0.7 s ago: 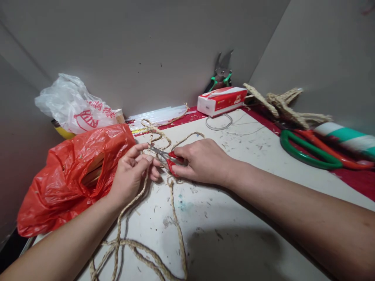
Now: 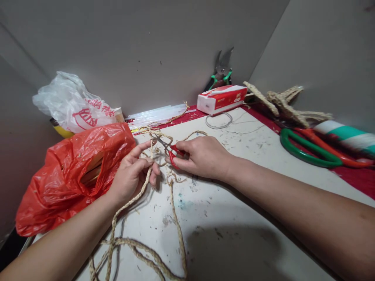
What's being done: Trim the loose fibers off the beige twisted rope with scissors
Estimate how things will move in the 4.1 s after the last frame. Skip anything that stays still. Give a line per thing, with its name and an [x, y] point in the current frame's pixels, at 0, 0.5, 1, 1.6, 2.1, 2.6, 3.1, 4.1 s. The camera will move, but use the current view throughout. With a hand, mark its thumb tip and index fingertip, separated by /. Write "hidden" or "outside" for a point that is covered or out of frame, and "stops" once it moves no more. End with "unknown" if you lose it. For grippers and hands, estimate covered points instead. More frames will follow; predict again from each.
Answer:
left hand: [154, 161]/[154, 145] [153, 157]/[149, 146] [152, 156]/[148, 139] [152, 156]/[147, 140] [152, 157]/[147, 140] [152, 156]/[149, 146] [151, 155]/[149, 146] [155, 156]/[153, 148]

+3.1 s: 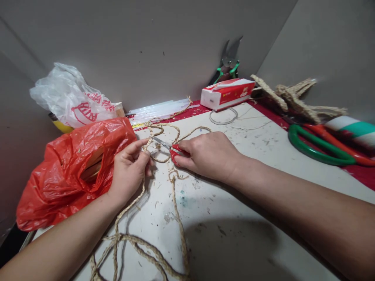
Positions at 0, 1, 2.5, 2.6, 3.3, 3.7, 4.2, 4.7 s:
small red-handled scissors: [170, 148] [170, 148] [169, 148] [170, 147] [193, 123] [180, 118] [176, 121] [226, 76]
beige twisted rope: [145, 160] [147, 158] [140, 158] [140, 158] [140, 159] [152, 155] [162, 157] [155, 145]
left hand: [152, 151]/[150, 142] [156, 152]/[155, 144] [147, 149]/[153, 143] [148, 149]/[153, 144] [147, 148]/[154, 141] [159, 158]/[163, 150] [162, 160]/[173, 158] [154, 154]/[148, 157]
right hand: [175, 155]/[186, 156] [176, 156]/[187, 158] [175, 156]/[187, 151] [175, 155]/[188, 151] [181, 131]/[195, 142] [177, 119]/[177, 138] [170, 133]/[180, 142] [211, 77]/[212, 106]

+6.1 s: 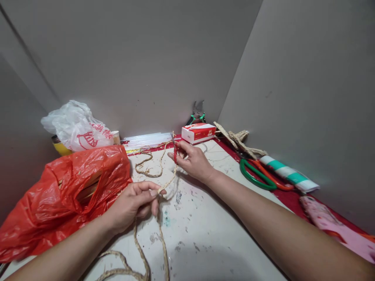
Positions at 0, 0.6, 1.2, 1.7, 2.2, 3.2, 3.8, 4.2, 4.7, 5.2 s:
small red-handled scissors: [175, 148] [175, 149] [172, 157] [160, 177] [161, 175] [159, 176] [163, 166] [165, 157] stops
beige twisted rope: [162, 188] [163, 190] [145, 175] [140, 178] [141, 176] [141, 182] [143, 182] [162, 187] stops
left hand: [158, 191]/[164, 195] [161, 192]/[167, 199] [146, 175]/[146, 177] [146, 174]/[144, 175] [147, 174]/[145, 175] [145, 174]/[146, 169] [147, 177]/[151, 167] [159, 192]/[168, 182] [164, 195]/[170, 188] [162, 190]/[169, 195]
right hand: [170, 154]/[176, 155] [170, 155]/[174, 154] [169, 161]/[172, 161] [166, 183]/[175, 182] [166, 178]/[175, 181] [163, 182]/[171, 179] [165, 172]/[173, 178] [160, 166]/[169, 173] [157, 165]/[171, 170] [159, 169]/[168, 174]

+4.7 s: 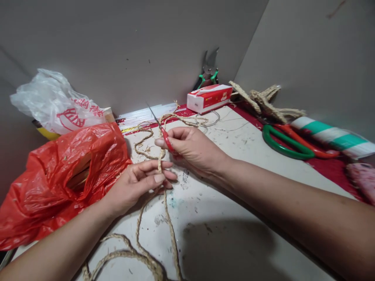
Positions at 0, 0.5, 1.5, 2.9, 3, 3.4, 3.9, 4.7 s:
small red-handled scissors: [162, 131] [160, 131] [156, 134] [158, 132] [157, 133] [154, 139] [162, 132] [164, 130]
left hand: [165, 177]/[172, 167] [163, 171]/[172, 176] [164, 170]/[162, 159] [163, 170]/[173, 166] [163, 169]/[172, 167] [164, 172]/[166, 180] [158, 165]/[165, 167] [159, 168]/[171, 165]
right hand: [153, 142]/[172, 147] [157, 146]/[169, 151] [159, 148]/[170, 152] [161, 147]/[169, 152] [160, 148]/[168, 152] [160, 153]/[166, 157] [154, 145]/[169, 155] [156, 144]/[167, 149]

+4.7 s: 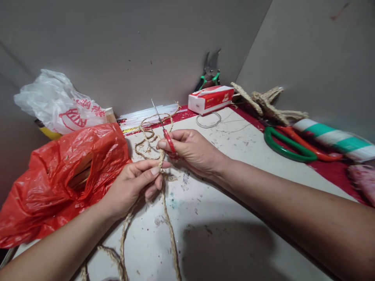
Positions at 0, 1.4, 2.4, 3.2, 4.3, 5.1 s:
small red-handled scissors: [165, 131] [164, 135] [159, 156] [161, 153] [159, 157] [159, 163]
beige twisted rope: [161, 164] [150, 155] [136, 157] [137, 155] [139, 160] [139, 162]
left hand: [160, 169]/[171, 166] [150, 160]/[150, 159] [141, 155]/[140, 153] [141, 156]/[139, 150] [144, 157]/[140, 153] [147, 158]/[141, 155]
right hand: [157, 144]/[168, 150] [158, 145]/[169, 154] [165, 163]/[174, 159] [165, 158]/[174, 158] [165, 163]/[175, 162] [167, 169]/[178, 163]

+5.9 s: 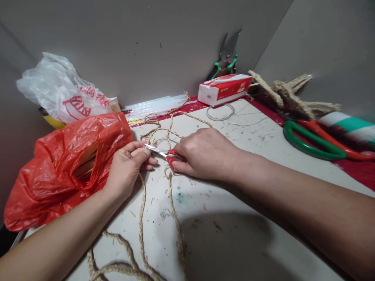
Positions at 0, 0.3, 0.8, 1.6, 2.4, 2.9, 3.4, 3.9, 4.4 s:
small red-handled scissors: [166, 155] [165, 143] [178, 113] [175, 114] [171, 126] [188, 103] [181, 110] [178, 111] [167, 144]
beige twisted rope: [145, 153] [146, 148] [151, 148] [167, 153] [169, 155] [170, 153] [170, 153] [156, 144] [144, 144]
left hand: [154, 149]/[148, 146] [154, 149]/[148, 145] [155, 151]/[151, 146] [167, 161]/[176, 167] [167, 163]/[177, 159] [168, 162]/[178, 155] [171, 162]/[178, 156] [156, 151]/[155, 149] [145, 148]/[146, 142]
right hand: [173, 160]/[184, 159] [171, 149]/[180, 155] [178, 131]/[184, 137] [179, 131]/[198, 132] [171, 143]/[186, 145] [175, 119]/[177, 127] [171, 128]/[169, 132] [172, 129]/[170, 125] [173, 153]/[179, 150]

